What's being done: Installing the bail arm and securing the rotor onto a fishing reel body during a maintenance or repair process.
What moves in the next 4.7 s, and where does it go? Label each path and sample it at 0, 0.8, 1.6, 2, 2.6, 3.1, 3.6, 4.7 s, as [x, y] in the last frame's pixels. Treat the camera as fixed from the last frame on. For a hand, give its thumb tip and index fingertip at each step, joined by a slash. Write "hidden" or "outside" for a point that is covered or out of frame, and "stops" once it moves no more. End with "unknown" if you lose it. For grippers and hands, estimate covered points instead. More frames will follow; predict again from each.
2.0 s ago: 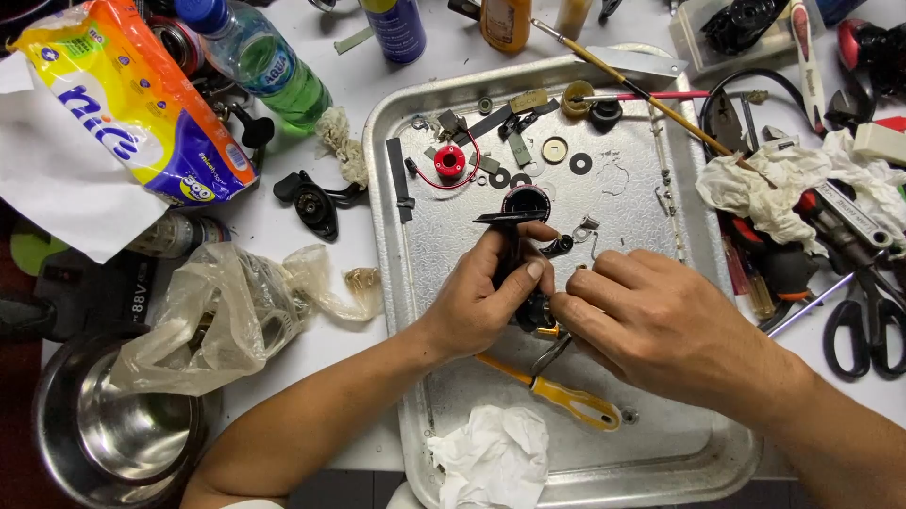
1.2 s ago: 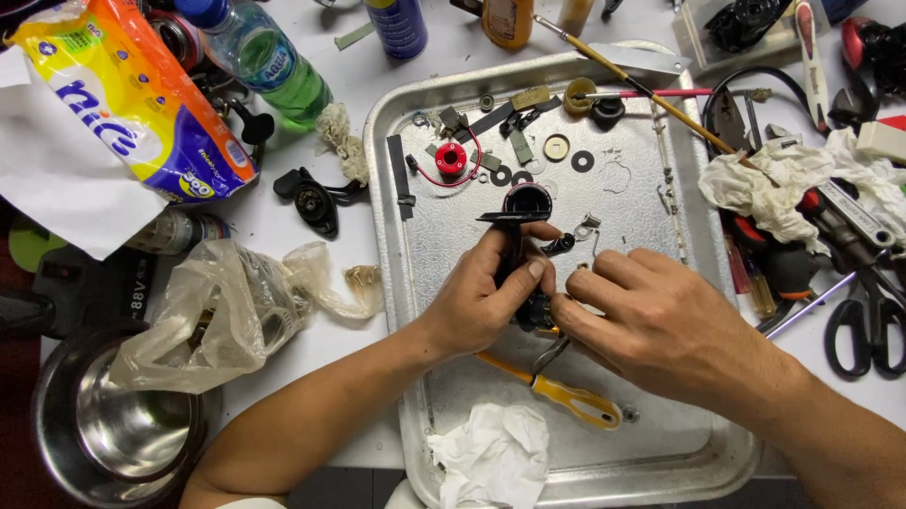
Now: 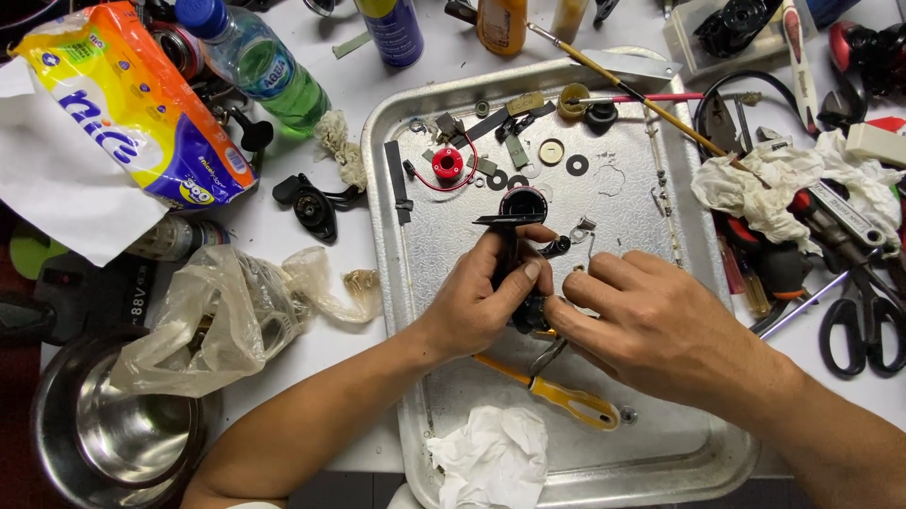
black fishing reel body: [521, 291] [521, 291] [520, 293] [519, 292] [520, 293] [520, 293] [520, 292] [467, 282]
crumpled white tissue: [490, 455] [490, 455] [490, 455] [490, 455] [490, 455] [490, 455] [490, 455] [480, 474]
left hand: [537, 266]/[552, 238] [535, 266]/[550, 237] [534, 264]/[549, 236] [535, 264]/[550, 236] [534, 265]/[549, 236] [534, 265]/[549, 236] [533, 266]/[551, 237] [491, 257]/[518, 209]
right hand: [561, 316]/[557, 300] [553, 315]/[565, 305] [557, 312]/[573, 313] [556, 314]/[575, 316] [554, 318]/[562, 303] [551, 316]/[572, 314] [550, 315]/[575, 315] [518, 473]/[491, 417]

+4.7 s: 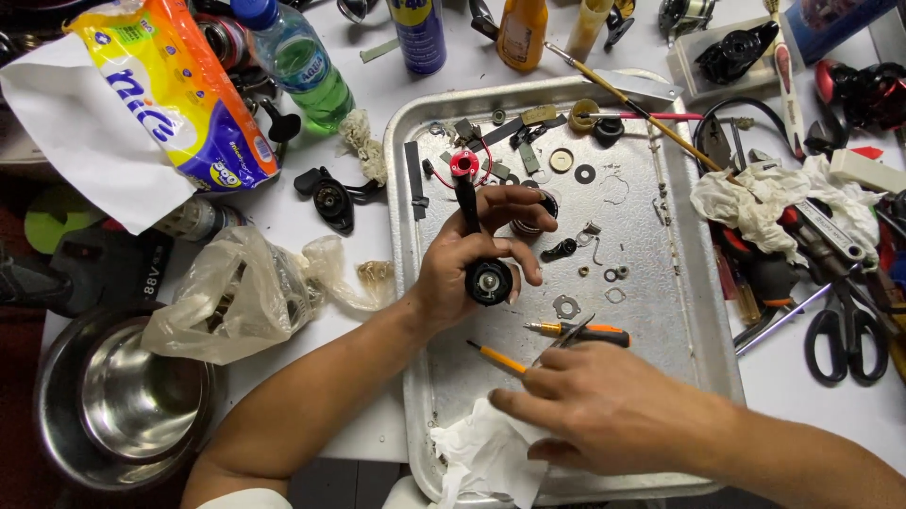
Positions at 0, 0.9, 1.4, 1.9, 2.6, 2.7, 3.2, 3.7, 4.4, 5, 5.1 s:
black fishing reel body: [484, 269] [512, 293] [509, 286] [486, 277] [471, 251] [464, 245] [455, 214] [452, 201] [498, 252] [491, 268] [498, 268]
crumpled white tissue: [488, 452] [571, 260] [569, 274] [630, 248] [652, 374] [639, 370] stops
left hand: [508, 246]/[535, 203] [558, 274]/[563, 238] [549, 265]/[546, 228] [515, 237]/[539, 224] [475, 186]/[509, 197] [467, 182]/[500, 189] [458, 145]/[496, 151] [445, 130]/[484, 138] [509, 199]/[530, 194] [509, 218]/[543, 214] [513, 215]/[544, 213]
right hand: [523, 455]/[500, 399] [573, 272]/[596, 272] [553, 282]/[547, 237] [648, 236]/[678, 261] [671, 377]/[669, 321] [666, 339]/[665, 286] [606, 221]/[606, 203] [604, 227]/[597, 208] [599, 230]/[594, 207] [594, 235]/[589, 212] [589, 238]/[585, 212]

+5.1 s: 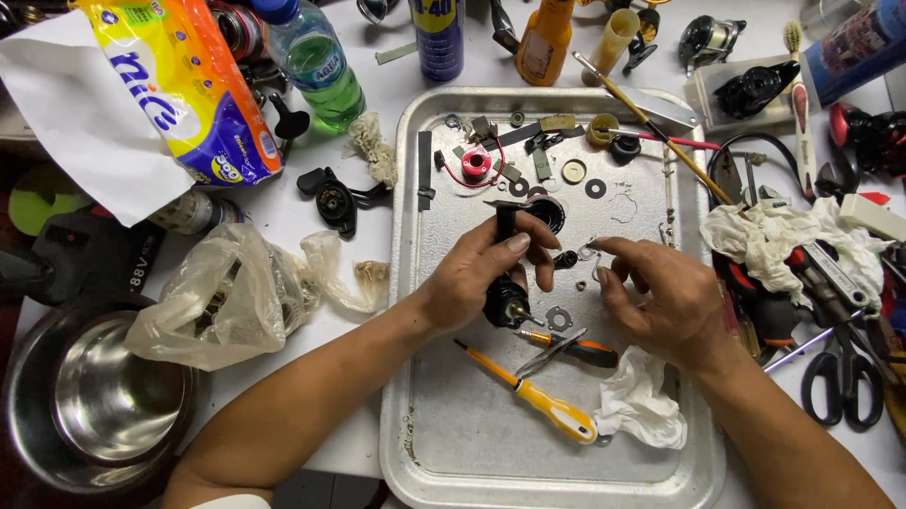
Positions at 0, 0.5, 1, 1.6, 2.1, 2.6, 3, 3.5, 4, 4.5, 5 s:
black fishing reel body: [505, 291] [529, 297] [532, 292] [537, 297] [539, 299] [536, 298] [536, 297] [536, 297] [536, 298] [521, 296] [492, 305]
left hand: [526, 238]/[557, 238] [554, 259]/[571, 248] [562, 322]/[569, 273] [562, 341]/[570, 287] [563, 341]/[568, 291] [565, 339]/[569, 286] [566, 340]/[571, 286] [565, 340]/[571, 286] [564, 341]/[570, 287] [552, 297]/[576, 227] [519, 293]/[566, 251]
right hand: [600, 267]/[597, 240] [576, 336]/[571, 299] [572, 320]/[569, 315] [576, 326]/[577, 320] [576, 322]/[577, 321] [579, 325]/[575, 315] [577, 327]/[576, 314] [583, 329]/[578, 321] [584, 329]/[579, 321] [597, 333]/[606, 294] [626, 382]/[647, 338]

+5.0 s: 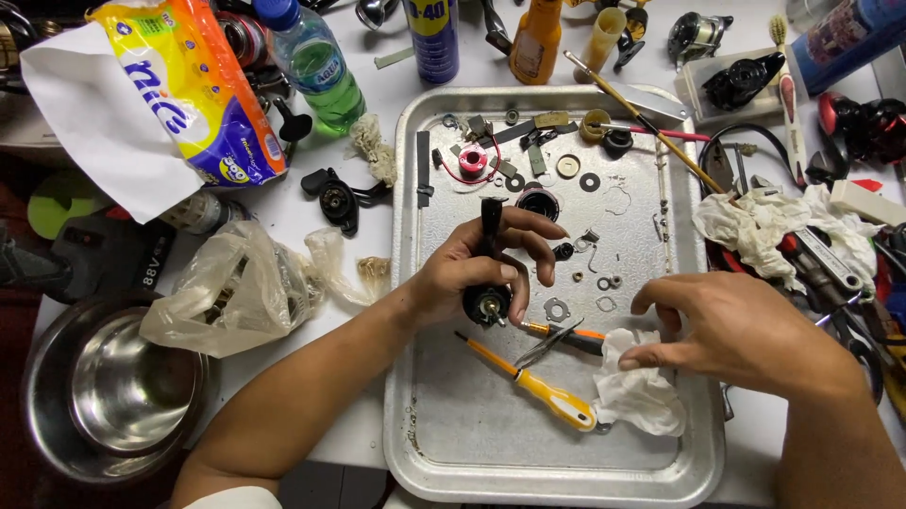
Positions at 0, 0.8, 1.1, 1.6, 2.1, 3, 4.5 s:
black fishing reel body: [487, 290] [475, 272] [480, 272] [483, 273] [485, 276] [501, 319] [499, 318]
crumpled white tissue: [637, 386] [638, 406] [641, 382] [660, 346] [647, 374] stops
small silver ratchet gear: [603, 427] [603, 427] [603, 427] [603, 427] [607, 423] [556, 301] [550, 302]
left hand: [513, 277]/[558, 236] [499, 253]/[540, 216] [505, 255]/[544, 217] [507, 254]/[543, 214] [509, 258]/[542, 218] [549, 309]/[565, 311] [542, 311]/[568, 314]
right hand: [622, 367]/[643, 325] [640, 381]/[638, 365] [626, 331]/[642, 315] [635, 370]/[645, 345] [605, 444]/[620, 419] [548, 308]/[566, 289] [609, 270]/[603, 244]

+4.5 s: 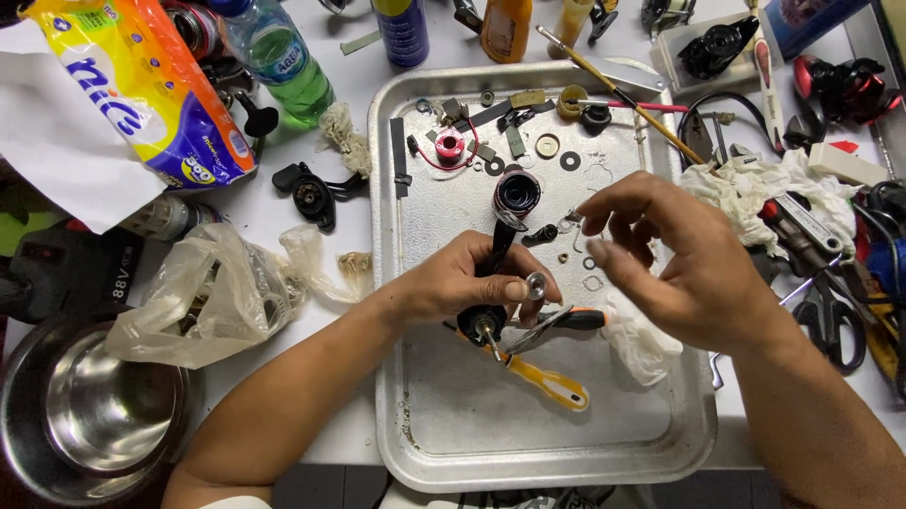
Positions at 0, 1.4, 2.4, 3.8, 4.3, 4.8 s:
black fishing reel body: [484, 305] [491, 304] [484, 297] [485, 296] [481, 265] [485, 261]
small silver ratchet gear: [535, 286] [544, 277] [565, 267] [549, 275] [564, 251] [553, 265]
left hand: [527, 295]/[554, 297] [533, 288]/[560, 284] [527, 285]/[550, 277] [530, 286]/[543, 272] [510, 222]/[525, 236] [510, 212]/[523, 230]
right hand: [593, 249]/[585, 223] [547, 297]/[549, 257] [572, 287]/[558, 256] [561, 294]/[539, 260] [568, 269]/[559, 234] [552, 283]/[549, 254]

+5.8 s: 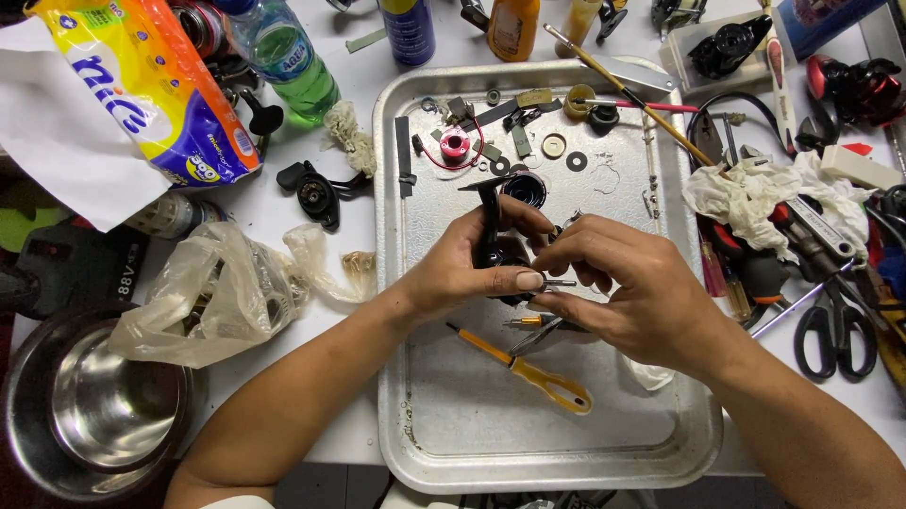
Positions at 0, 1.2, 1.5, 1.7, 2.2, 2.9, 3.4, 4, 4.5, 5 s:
left hand: [534, 278]/[544, 228] [520, 264]/[539, 215] [516, 269]/[540, 214] [519, 275]/[538, 204] [518, 282]/[532, 186] [521, 277]/[526, 181] [526, 276]/[526, 181] [524, 265]/[527, 182] stops
right hand: [533, 303]/[541, 271] [551, 275]/[536, 265] [550, 278]/[539, 264] [541, 278]/[534, 264] [534, 279]/[534, 262] [539, 279]/[535, 277] [546, 280]/[538, 262] [540, 285]/[536, 262] [533, 283]/[534, 264] [532, 283]/[531, 262]

